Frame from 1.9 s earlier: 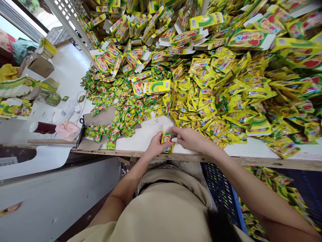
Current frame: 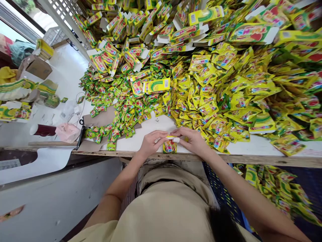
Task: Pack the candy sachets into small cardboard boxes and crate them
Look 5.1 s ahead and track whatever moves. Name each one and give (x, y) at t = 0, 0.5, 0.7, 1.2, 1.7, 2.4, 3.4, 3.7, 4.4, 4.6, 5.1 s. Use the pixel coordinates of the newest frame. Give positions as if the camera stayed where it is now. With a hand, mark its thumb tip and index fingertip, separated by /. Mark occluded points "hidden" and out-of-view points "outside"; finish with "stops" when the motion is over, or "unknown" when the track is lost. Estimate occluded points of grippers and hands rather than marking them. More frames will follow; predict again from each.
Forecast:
bunch of green and yellow candy sachets: hidden hidden hidden hidden hidden (164, 109) (165, 137) (164, 135) stops
left hand: (167, 141)/(168, 138) (171, 135)/(169, 136) (170, 140)/(169, 137) (168, 140)/(168, 138) (157, 126)/(158, 123) (149, 109)/(150, 110) (154, 120)/(156, 120) (160, 126)/(165, 127) (176, 139)/(172, 136) (177, 139)/(173, 136) (168, 131)/(166, 125)
right hand: (175, 139)/(171, 138) (173, 135)/(174, 136) (174, 138)/(173, 137) (171, 140)/(169, 137) (259, 165)/(256, 159) (174, 111)/(170, 115) (170, 133)/(174, 131) (167, 129)/(173, 127) (174, 132)/(170, 131) (173, 131)/(169, 129) (173, 131)/(177, 132)

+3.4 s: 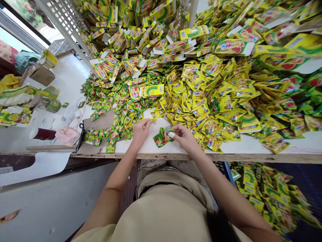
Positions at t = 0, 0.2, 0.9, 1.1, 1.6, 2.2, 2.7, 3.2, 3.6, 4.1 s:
small yellow-green candy box: (152, 91) (152, 91) (152, 91) (152, 91) (152, 91) (152, 91) (154, 91) (157, 136) (159, 136) (162, 135)
bunch of green and yellow candy sachets: (163, 137) (162, 135) (163, 134) (164, 134) (164, 134) (166, 136) (165, 129) (180, 131) (174, 135) (168, 129)
left hand: (152, 122)/(154, 122) (158, 127)/(163, 128) (173, 139)/(169, 136) (174, 139)/(170, 137) (165, 131)/(164, 126) (161, 117)/(154, 110) (163, 98)/(155, 81) (160, 139)/(155, 122) (164, 144)/(162, 130) (166, 140)/(161, 129)
right hand: (167, 133)/(171, 132) (164, 129)/(170, 128) (171, 132)/(167, 132) (170, 132)/(167, 130) (169, 131)/(174, 133) (164, 137)/(166, 136) (164, 129)/(165, 125) (178, 130)/(181, 126) (174, 135)/(174, 129) (170, 129)/(168, 122)

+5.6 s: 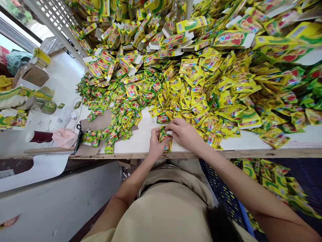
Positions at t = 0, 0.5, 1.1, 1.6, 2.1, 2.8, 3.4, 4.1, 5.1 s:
left hand: (172, 138)/(163, 131) (171, 140)/(163, 132) (171, 142)/(165, 131) (173, 148)/(168, 137) (162, 135)/(170, 135) (166, 138)/(163, 135) (166, 131)/(164, 132) (165, 134)/(164, 129) (165, 138)/(160, 125)
right hand: (172, 130)/(166, 131) (173, 136)/(165, 138) (169, 132)/(170, 131) (169, 135)/(170, 133) (170, 137)/(169, 132) (168, 136)/(170, 136) (167, 131)/(167, 132) (168, 135)/(168, 131) (178, 136)/(174, 132)

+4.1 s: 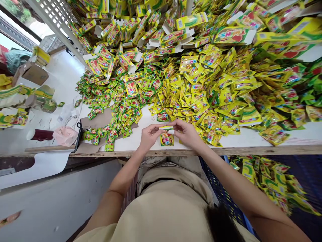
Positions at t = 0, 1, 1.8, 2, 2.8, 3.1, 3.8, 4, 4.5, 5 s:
bunch of green and yellow candy sachets: hidden hidden (162, 121) (162, 126) (159, 125) (160, 125) (165, 124) (163, 124) (161, 127) (162, 134)
left hand: (164, 132)/(164, 127) (165, 136)/(159, 123) (162, 133)/(164, 126) (155, 126)/(159, 123) (157, 122)/(155, 122) (155, 120)/(160, 122) (173, 127)/(169, 121) (170, 130)/(167, 122) (164, 135)/(158, 123) (138, 91)/(122, 85)
right hand: (168, 132)/(167, 128) (177, 133)/(173, 129) (168, 126)/(161, 121) (167, 128)/(161, 126) (167, 127)/(161, 124) (171, 125)/(163, 118) (172, 123)/(171, 120) (170, 126)/(169, 124) (161, 130)/(164, 129) (165, 133)/(163, 130)

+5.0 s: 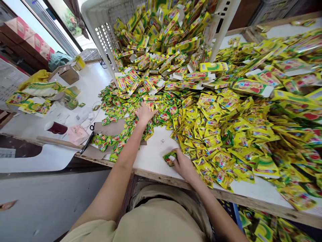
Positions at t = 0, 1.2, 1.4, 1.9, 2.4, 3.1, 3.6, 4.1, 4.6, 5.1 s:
small yellow-green candy box: (150, 106) (171, 149) (173, 150) (173, 159) (172, 161) (173, 164) (175, 165) (175, 163) (175, 162) (171, 160)
bunch of green and yellow candy sachets: (170, 158) (184, 143) (184, 140) (179, 151) (174, 152) hidden hidden hidden hidden hidden
left hand: (156, 111)/(143, 102) (170, 157)/(171, 142) (174, 159)/(174, 143) (177, 162)/(173, 154) (176, 161)/(172, 153) (176, 163)/(174, 151) (180, 167)/(176, 153) (183, 168)/(180, 161) (183, 169)/(182, 160) (178, 167)/(173, 158)
right hand: (174, 158)/(172, 154) (183, 141)/(186, 142) (181, 138)/(184, 141) (182, 151)/(177, 150) (180, 150)/(172, 148) (180, 154)/(171, 154) (184, 156)/(177, 154) (184, 157)/(178, 157) (182, 163)/(178, 168) (181, 154)/(180, 152)

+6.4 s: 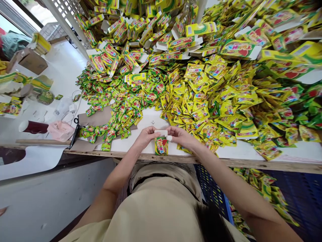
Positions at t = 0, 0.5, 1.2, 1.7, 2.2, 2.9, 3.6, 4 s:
bunch of yellow and green candy sachets: hidden hidden hidden hidden hidden hidden (153, 125) (157, 132)
left hand: (162, 134)/(158, 134) (162, 140)/(160, 137) (160, 143)/(160, 137) (160, 142)/(158, 142) (142, 129)/(142, 127) (138, 123)/(139, 124) (142, 122)/(140, 124) (151, 130)/(148, 132)
right hand: (165, 140)/(165, 135) (166, 139)/(166, 139) (167, 145)/(166, 140) (166, 143)/(165, 142) (243, 169)/(243, 163) (152, 102)/(147, 102) (161, 125)/(162, 123) (160, 130)/(164, 129)

